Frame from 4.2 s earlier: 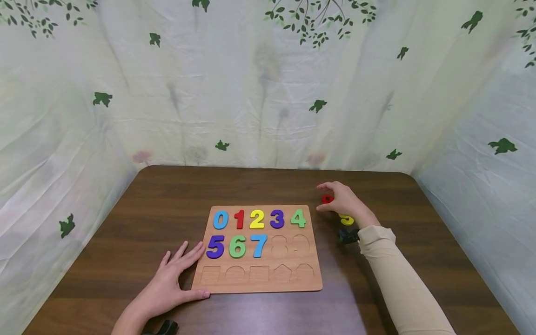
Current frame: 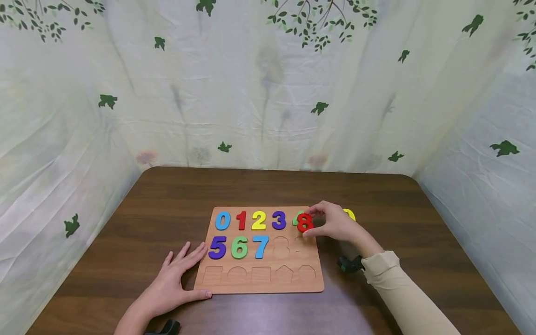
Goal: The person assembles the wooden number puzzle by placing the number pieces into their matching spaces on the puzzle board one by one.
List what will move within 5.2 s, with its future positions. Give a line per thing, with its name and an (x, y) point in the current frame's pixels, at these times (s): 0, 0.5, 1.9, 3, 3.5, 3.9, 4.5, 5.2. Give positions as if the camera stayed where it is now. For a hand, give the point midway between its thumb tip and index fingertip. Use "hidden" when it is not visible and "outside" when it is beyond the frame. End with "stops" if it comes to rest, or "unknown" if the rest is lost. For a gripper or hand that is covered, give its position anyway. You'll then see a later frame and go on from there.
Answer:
red number 8 piece: (305, 222) (291, 236) (281, 247) stops
right hand: (297, 223) (282, 238) (273, 248) (272, 249) (272, 249) (272, 249) (296, 224) (330, 212)

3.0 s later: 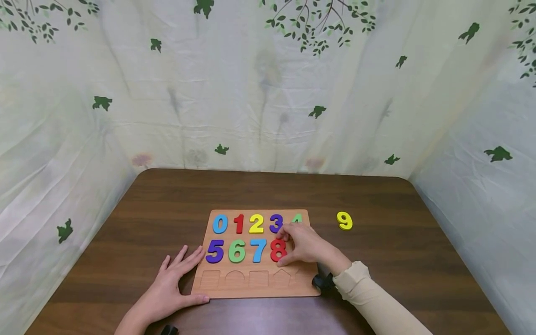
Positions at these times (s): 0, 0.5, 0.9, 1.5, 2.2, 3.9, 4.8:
right hand: (269, 252) (269, 252) (270, 252) (294, 227) (327, 215) (333, 221) (333, 222)

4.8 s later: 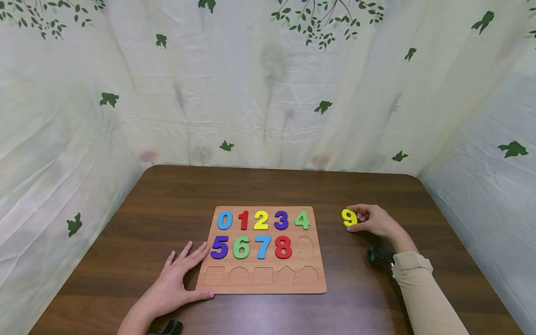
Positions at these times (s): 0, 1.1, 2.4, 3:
yellow number 9 piece: (349, 218) (339, 223) (308, 247) (306, 247)
right hand: (339, 219) (328, 225) (297, 249) (295, 249)

